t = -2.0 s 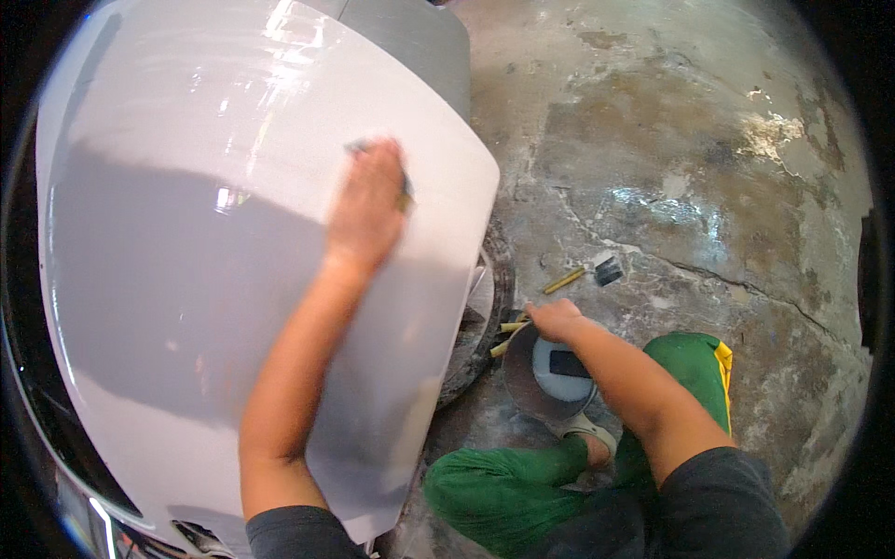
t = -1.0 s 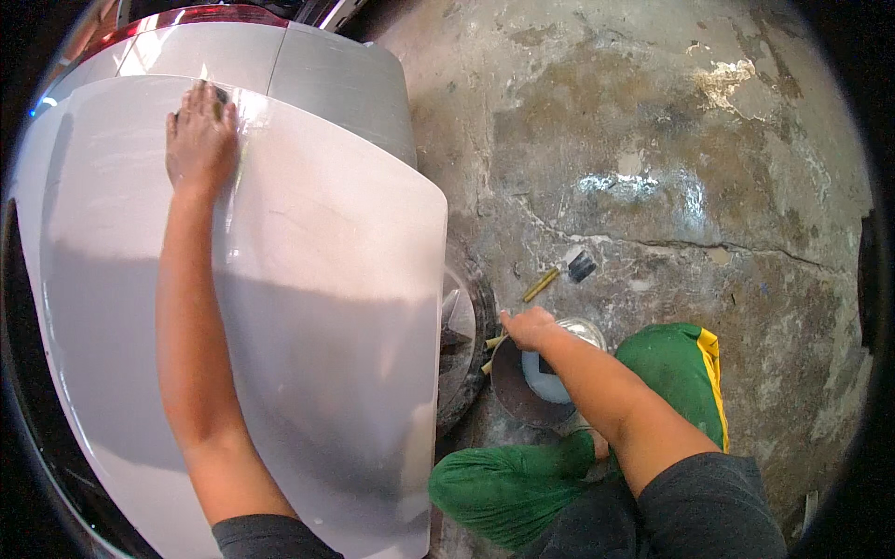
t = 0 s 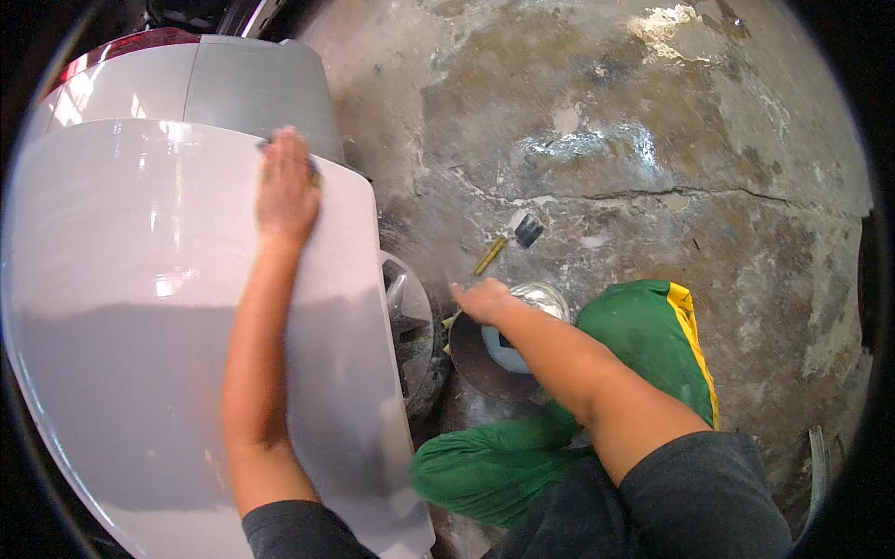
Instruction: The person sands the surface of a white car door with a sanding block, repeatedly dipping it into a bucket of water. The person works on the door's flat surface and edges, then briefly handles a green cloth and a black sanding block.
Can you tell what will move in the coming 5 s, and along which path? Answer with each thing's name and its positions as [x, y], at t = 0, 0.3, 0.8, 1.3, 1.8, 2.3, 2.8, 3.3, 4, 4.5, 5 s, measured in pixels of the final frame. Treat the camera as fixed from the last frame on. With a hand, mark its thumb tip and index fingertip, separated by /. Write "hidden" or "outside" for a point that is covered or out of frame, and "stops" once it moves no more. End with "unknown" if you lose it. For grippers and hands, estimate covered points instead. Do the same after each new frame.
small dark sandpaper piece: [287, 157] [362, 200] [363, 225] [384, 311] [449, 333] [428, 299] [406, 262] [384, 224] [389, 275] [388, 245] [382, 223]
grey water bucket: [505, 344] [501, 346] [499, 343] [502, 349] [517, 361] [530, 339] [512, 358] [506, 357] [515, 347] [513, 353] [507, 358]
left hand: [304, 179]/[289, 141] [377, 225]/[373, 187] [386, 246]/[378, 211] [406, 325]/[394, 296] [499, 340]/[476, 340] [565, 338]/[566, 326] [557, 352]/[552, 360] [567, 355]/[553, 353] [577, 372]/[562, 353] [568, 367]/[555, 359] [571, 364]/[555, 355]
right hand: [456, 300]/[466, 298] [450, 293]/[467, 306] [449, 287]/[464, 302] [455, 310]/[465, 312] [455, 346]/[468, 338] [508, 340]/[508, 336] [466, 344]/[465, 339] [372, 220]/[381, 225] [371, 259]/[384, 266] [374, 237]/[387, 248] [369, 224]/[386, 231]

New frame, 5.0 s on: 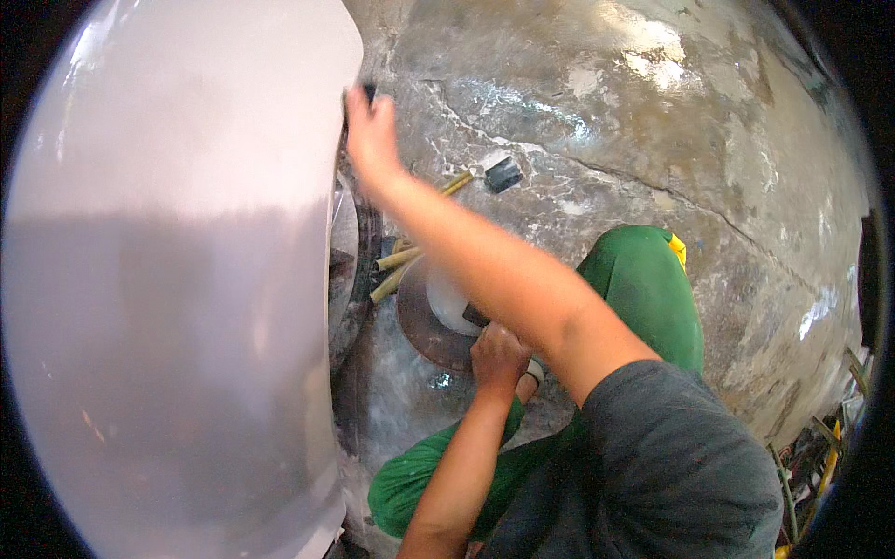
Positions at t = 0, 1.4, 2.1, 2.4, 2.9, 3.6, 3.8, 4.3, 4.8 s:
small dark sandpaper piece: [364, 98] [337, 172] [381, 72] [380, 60] [388, 53] [331, 147] [329, 174] [313, 228] [323, 292]
grey water bucket: [453, 307] [460, 301] [457, 304] [453, 303] [464, 298] stops
left hand: [529, 329]/[509, 316] [526, 330]/[508, 318] [520, 335]/[508, 320] [522, 331]/[507, 321] [525, 321]/[510, 319] [519, 328]/[504, 322] [520, 329]/[503, 318] [522, 321]/[514, 318] [525, 309]/[509, 318]
right hand: [351, 92]/[361, 112] [326, 167]/[354, 175] [368, 71]/[344, 88] [369, 52]/[350, 71] [384, 43]/[383, 62] [333, 125]/[358, 92] [328, 153]/[352, 116] [312, 210]/[336, 159] [322, 277]/[334, 230]

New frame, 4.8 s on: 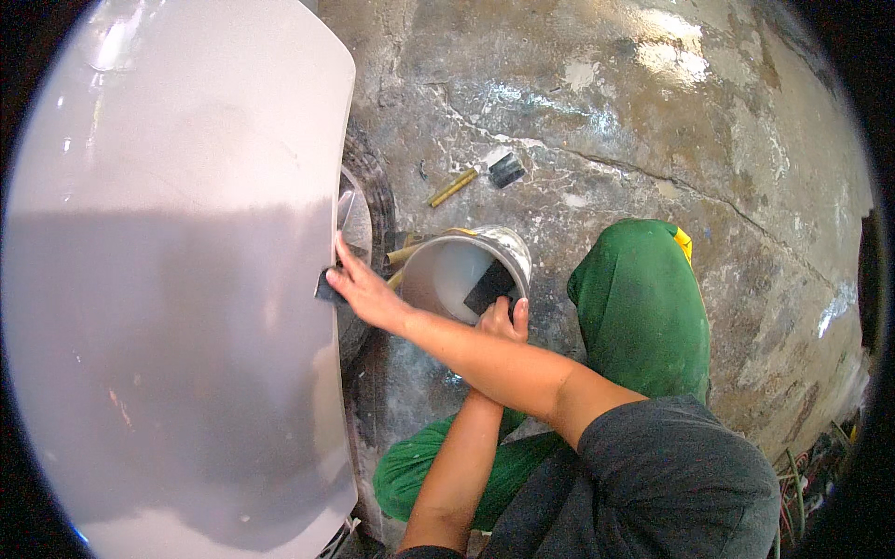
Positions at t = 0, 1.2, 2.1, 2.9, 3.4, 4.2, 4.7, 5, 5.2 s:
small dark sandpaper piece: [330, 286] [344, 209] [337, 233] [361, 314] [425, 281] hidden hidden hidden hidden
grey water bucket: [464, 289] [467, 280] [458, 277] [450, 299] [430, 317] stops
light green cloth: hidden hidden hidden hidden hidden [442, 290] [378, 295] [450, 271] [434, 293]
left hand: [521, 300]/[508, 309] [518, 306]/[502, 309] [518, 304]/[501, 308] [522, 306]/[508, 310] [514, 266]/[505, 254] [460, 305]/[454, 303] [383, 321]/[358, 296] [394, 310]/[383, 286] [402, 314]/[397, 300]
right hand: [328, 272]/[340, 231] [337, 201]/[334, 213] [327, 225]/[329, 234] [379, 317]/[383, 298] [447, 266]/[441, 266] [477, 250]/[466, 243] [464, 280]/[438, 265] [441, 303]/[432, 286] [462, 297]/[463, 276]

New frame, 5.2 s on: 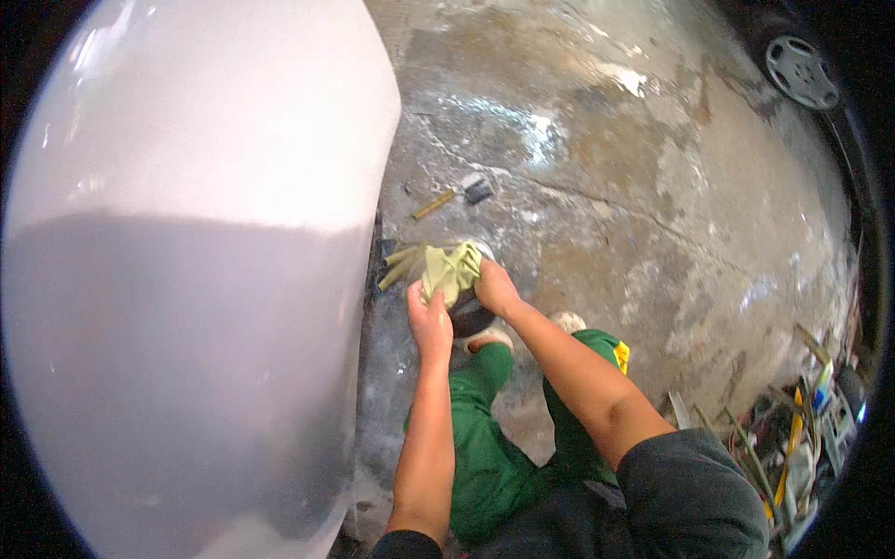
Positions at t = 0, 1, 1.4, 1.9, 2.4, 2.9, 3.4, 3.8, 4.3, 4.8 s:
light green cloth: [450, 271] [385, 421] [424, 534] [448, 521] outside [385, 515] [498, 388] [558, 299] [565, 206] [566, 227]
left hand: [436, 286]/[428, 276] [327, 383]/[394, 365] [364, 502]/[389, 457] outside/[459, 523] outside [301, 529]/[326, 502] [355, 483]/[369, 507] [546, 348]/[543, 315] [553, 209]/[541, 217] [557, 221]/[566, 223]
right hand: [467, 274]/[465, 259] [431, 489]/[387, 485] outside [421, 512]/[418, 504] outside [359, 517]/[342, 495] [385, 555]/[377, 497] [482, 341]/[470, 305] [504, 267]/[486, 268] [511, 235]/[508, 254]

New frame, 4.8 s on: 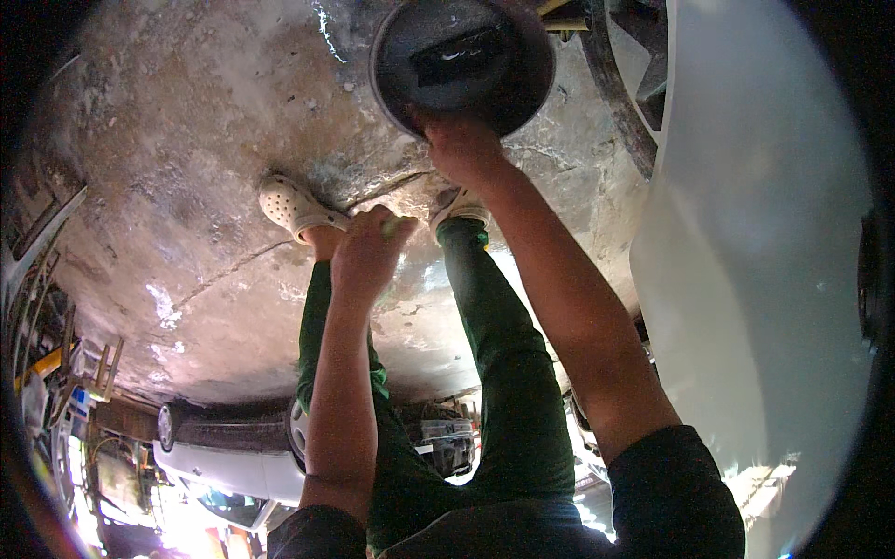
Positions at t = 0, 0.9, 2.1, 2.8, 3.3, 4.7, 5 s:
grey water bucket: [461, 67] [423, 120] stops
light green cloth: [393, 226] [401, 260] [412, 253] [421, 257] hidden [393, 293] [405, 271]
large curled yellow-backed sandpaper sheet: [562, 17] [562, 17] [562, 17] [565, 9] [535, 75] [404, 108] [406, 115]
small grey sandpaper scrap: hidden hidden [489, 120] [518, 62] stops
left hand: [412, 232]/[393, 224] [407, 226]/[415, 212] [413, 219]/[416, 214] [432, 212]/[430, 208] [425, 211]/[430, 185] [404, 242]/[402, 226] [408, 236]/[402, 221]
right hand: [433, 141]/[414, 109] [548, 61]/[540, 61] [482, 117]/[489, 124] [584, 11]/[592, 20] [590, 111]/[594, 96] [423, 111]/[420, 104] [430, 98]/[430, 84]

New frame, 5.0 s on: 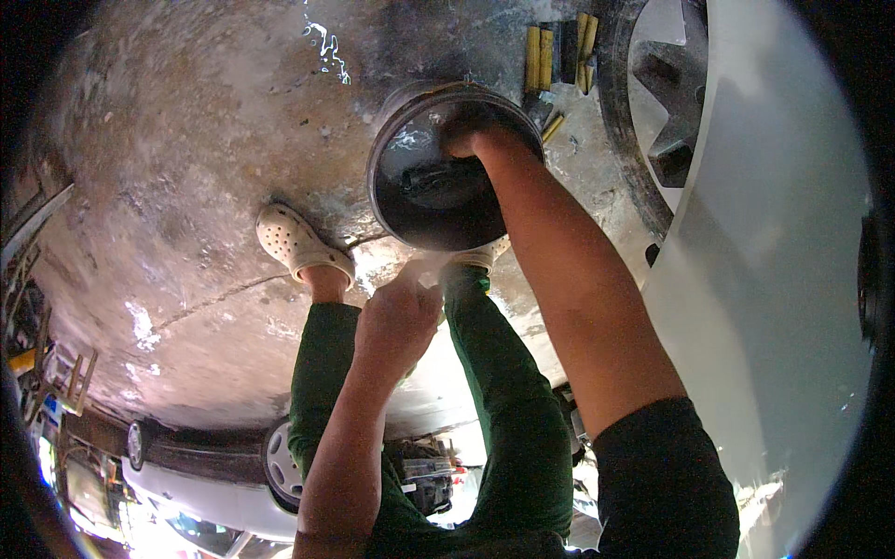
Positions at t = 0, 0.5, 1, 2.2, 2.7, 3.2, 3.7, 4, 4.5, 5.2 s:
black rectangular sanding block: [441, 179] [484, 162] [561, 346] hidden hidden outside outside outside outside outside
light green cloth: [430, 324] [468, 280] hidden hidden hidden outside outside outside outside outside
large curled yellow-backed sandpaper sheet: [441, 159] [450, 177] [479, 347] hidden outside outside outside outside outside outside
left hand: [436, 288]/[428, 270] [453, 267]/[426, 210] [438, 449]/[438, 455] unknown
right hand: [450, 140]/[450, 125] [498, 211]/[500, 198] [587, 431]/[602, 451] unknown

